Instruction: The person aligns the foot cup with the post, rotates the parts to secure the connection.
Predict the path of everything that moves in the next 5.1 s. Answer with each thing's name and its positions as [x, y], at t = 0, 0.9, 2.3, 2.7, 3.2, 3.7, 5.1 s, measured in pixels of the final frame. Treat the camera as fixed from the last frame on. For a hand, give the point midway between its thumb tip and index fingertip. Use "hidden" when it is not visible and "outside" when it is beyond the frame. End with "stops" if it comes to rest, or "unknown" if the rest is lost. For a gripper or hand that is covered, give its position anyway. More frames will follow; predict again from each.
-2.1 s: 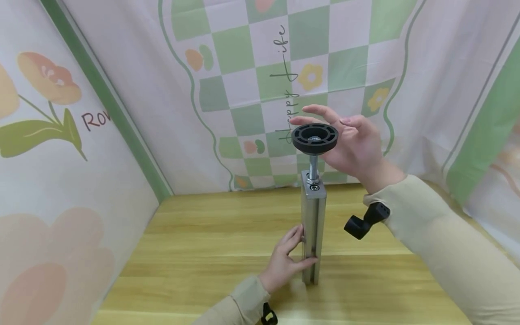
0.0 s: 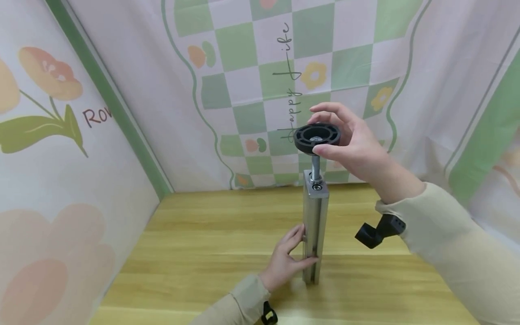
right hand: [322, 130] [314, 129] [335, 127] [334, 132] [325, 130] [319, 131] [330, 113]

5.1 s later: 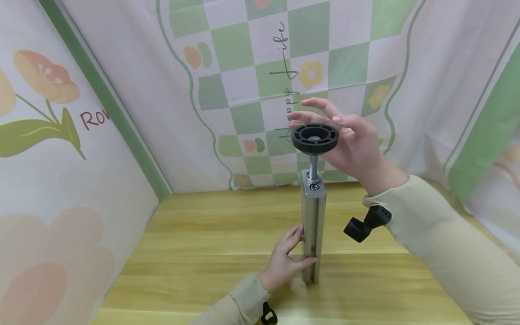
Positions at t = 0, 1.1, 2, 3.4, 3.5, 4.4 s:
right hand: [325, 111] [331, 131] [324, 130] [321, 128] [321, 123] [333, 125]

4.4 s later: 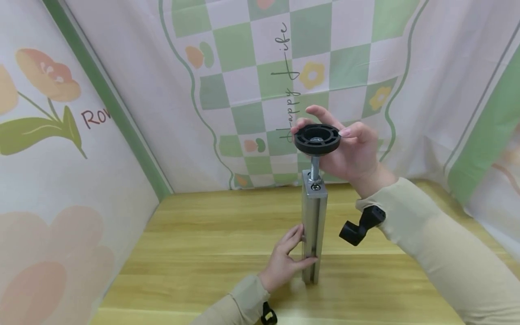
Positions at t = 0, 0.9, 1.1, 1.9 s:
silver aluminum post: [314, 227] [313, 228] [313, 228] [299, 221]
left hand: [321, 240] [321, 241] [321, 241] [303, 233]
right hand: [335, 125] [327, 132] [326, 133] [330, 140]

